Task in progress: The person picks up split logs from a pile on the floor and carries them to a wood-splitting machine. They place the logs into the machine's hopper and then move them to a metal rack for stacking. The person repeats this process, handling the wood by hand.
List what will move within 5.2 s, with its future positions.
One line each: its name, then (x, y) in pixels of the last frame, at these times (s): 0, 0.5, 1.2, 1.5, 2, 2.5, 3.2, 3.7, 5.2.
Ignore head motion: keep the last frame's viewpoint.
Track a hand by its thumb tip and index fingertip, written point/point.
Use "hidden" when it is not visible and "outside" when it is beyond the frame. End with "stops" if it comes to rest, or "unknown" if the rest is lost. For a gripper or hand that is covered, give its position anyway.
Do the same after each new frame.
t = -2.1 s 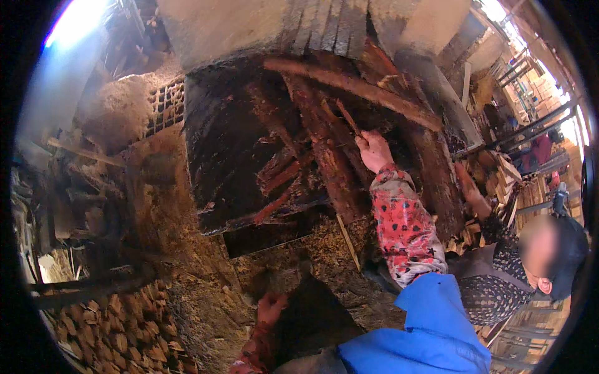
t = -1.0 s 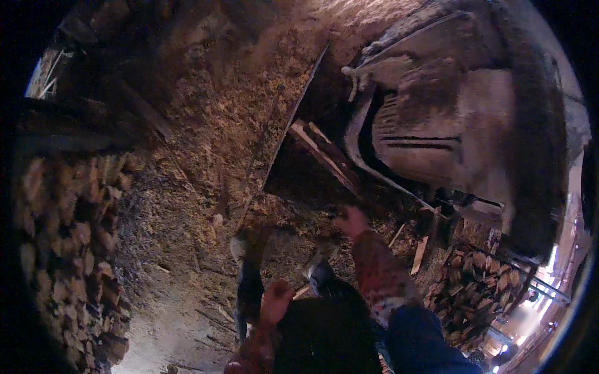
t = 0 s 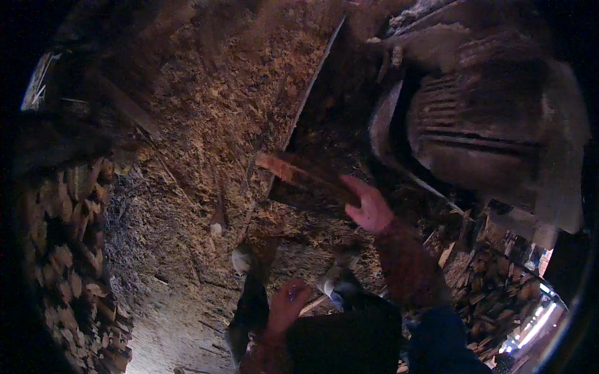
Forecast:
stack of short bark-edged slabs: (314, 180) hidden hidden hidden hidden hidden hidden hidden outside
left hand: (308, 291)/(304, 286) (293, 359)/(274, 306) unknown
right hand: (349, 206)/(346, 177) outside/(368, 340) unknown

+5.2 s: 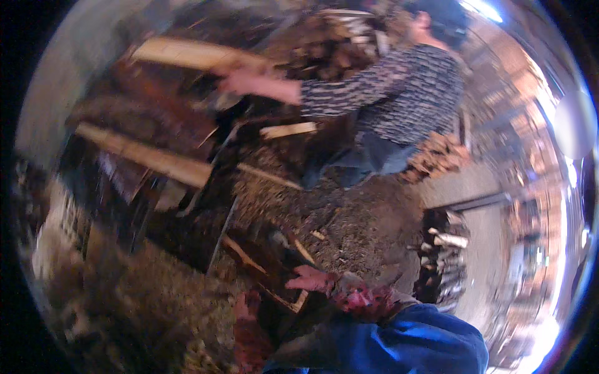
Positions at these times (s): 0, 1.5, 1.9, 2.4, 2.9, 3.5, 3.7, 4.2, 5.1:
reddish bark slab: hidden hidden (175, 127) (202, 116) (175, 144) (140, 116) (140, 116) (140, 116) (128, 137)
bundle of bark slabs: (140, 154) (140, 154) (140, 154) (140, 154) (140, 154) (140, 154) (140, 154) (146, 118) (136, 145)
left hand: (237, 291)/(246, 286) (279, 287)/(281, 292) (292, 264)/(290, 265) (218, 224)/(214, 223) (174, 228)/(172, 228) (115, 195)/(113, 195) (114, 180)/(109, 183) (130, 153)/(106, 165) (124, 163)/(98, 182)
right hand: (288, 285)/(289, 278) (406, 199)/(402, 202) (348, 248)/(345, 251) (229, 156)/(232, 146) (236, 179)/(240, 164) (217, 123)/(219, 114) (234, 137)/(234, 132) (172, 80)/(183, 61) (153, 129)/(170, 112)

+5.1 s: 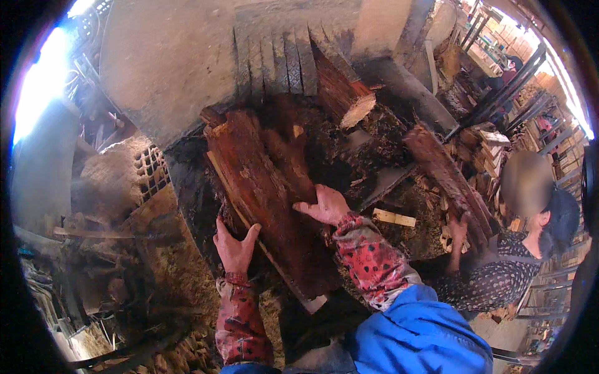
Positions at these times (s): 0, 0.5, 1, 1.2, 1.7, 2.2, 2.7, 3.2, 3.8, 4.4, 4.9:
reddish bark slab: (267, 201) (254, 207) (254, 229) (254, 246) (264, 257) (267, 264) (265, 288) (220, 373) outside outside outside
bundle of bark slabs: (270, 206) (261, 210) (263, 231) (263, 244) (267, 255) (266, 260) (264, 273) (214, 359) outside outside outside
left hand: (255, 229)/(216, 219) (250, 229)/(212, 223) (243, 251)/(208, 243) (242, 275)/(208, 261) (226, 283)/(226, 276) (231, 294)/(229, 282) (266, 333)/(244, 316) outside outside outside outside
right hand: (295, 208)/(315, 193) (287, 220)/(302, 200) (286, 240)/(300, 227) (294, 263)/(301, 253) (313, 259)/(307, 261) (298, 259)/(291, 255) (312, 278)/(303, 265) (272, 343)/(255, 319) outside outside outside

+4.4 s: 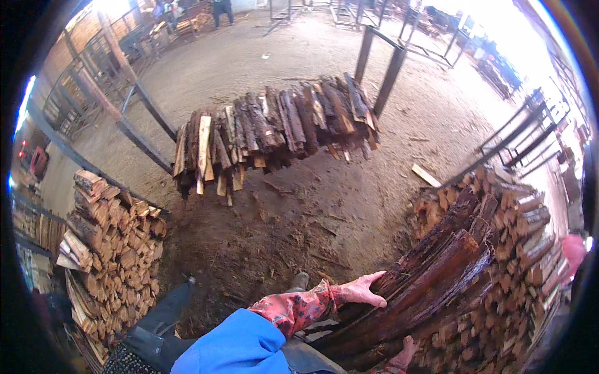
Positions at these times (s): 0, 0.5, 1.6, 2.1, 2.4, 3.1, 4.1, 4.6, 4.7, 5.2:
reddish bark slab: (421, 295) (386, 210) (239, 112) hidden hidden hidden hidden hidden hidden hidden
bundle of bark slabs: (423, 285) (388, 220) (257, 132) (242, 136) hidden hidden hidden hidden hidden hidden
left hand: (386, 305)/(394, 276) (362, 223)/(361, 207) (216, 126)/(219, 128) (240, 220)/(235, 225) (259, 186)/(255, 189) (314, 209)/(309, 210) (362, 283)/(361, 279) (369, 324)/(368, 320) (367, 345)/(367, 341) outside
right hand: (409, 338)/(416, 331) (400, 251)/(405, 246) (248, 109)/(256, 104) (319, 228)/(327, 230) (318, 223)/(323, 226) (310, 313)/(306, 316) (261, 307)/(258, 302) (273, 349)/(271, 342) (271, 352)/(270, 346) outside

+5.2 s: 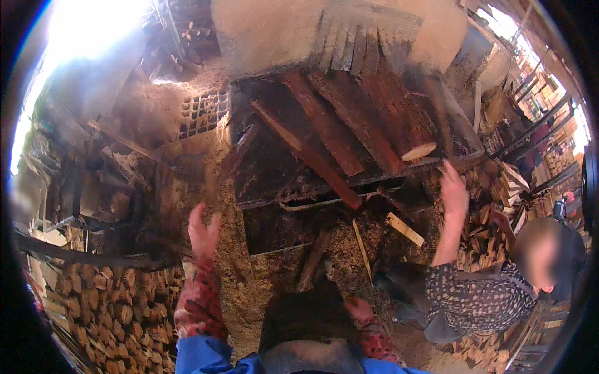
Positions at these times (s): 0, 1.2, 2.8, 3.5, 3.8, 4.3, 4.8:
bunch of dark bark slabs: (323, 131) (323, 131) (299, 133) (301, 127) (335, 108) stops
wide bark slab with pale stripe: hidden hidden (394, 81) (394, 81) (410, 113) (405, 116) (406, 124)
left hand: (208, 221)/(196, 212) (284, 178)/(272, 168) (267, 170)/(250, 155) (264, 165)/(253, 157) (267, 160)/(254, 145) (397, 120)/(373, 108) (396, 134)/(374, 117)
right hand: (340, 303)/(341, 299) (328, 172)/(333, 160) (335, 153)/(350, 145) (312, 177)/(322, 162) (442, 147)/(444, 149) (429, 161)/(424, 158) (424, 177)/(420, 176)

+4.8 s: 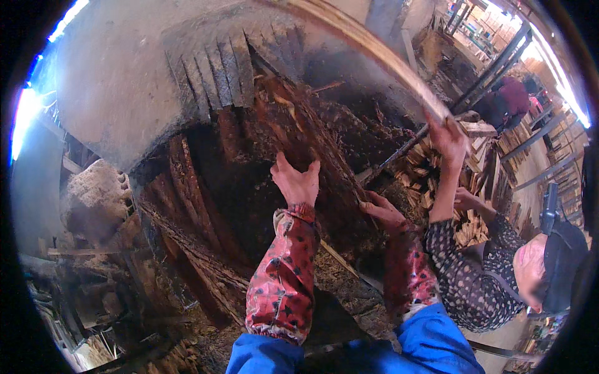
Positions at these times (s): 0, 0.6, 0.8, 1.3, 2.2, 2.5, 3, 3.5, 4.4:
wide bark slab with pale stripe: (311, 159) (336, 207) (349, 229) (343, 294) (334, 354) outside (487, 372) (500, 373) (536, 320)
pale sawn wood slab: hidden hidden hidden hidden hidden hidden (520, 339) (512, 342) (548, 280)
left hand: (308, 165)/(273, 156) (241, 260)/(222, 247) (309, 318)/(300, 310) (305, 284)/(326, 278) (319, 314)/(327, 301) (373, 357)/(376, 340) (460, 369)/(463, 360) (488, 367)/(490, 364) (530, 301)/(532, 295)
right hand: (360, 205)/(358, 196) (208, 247)/(203, 243) (256, 182)/(255, 182) (368, 329)/(362, 312) outside/(334, 363) outside outside outside (527, 335)/(525, 328)

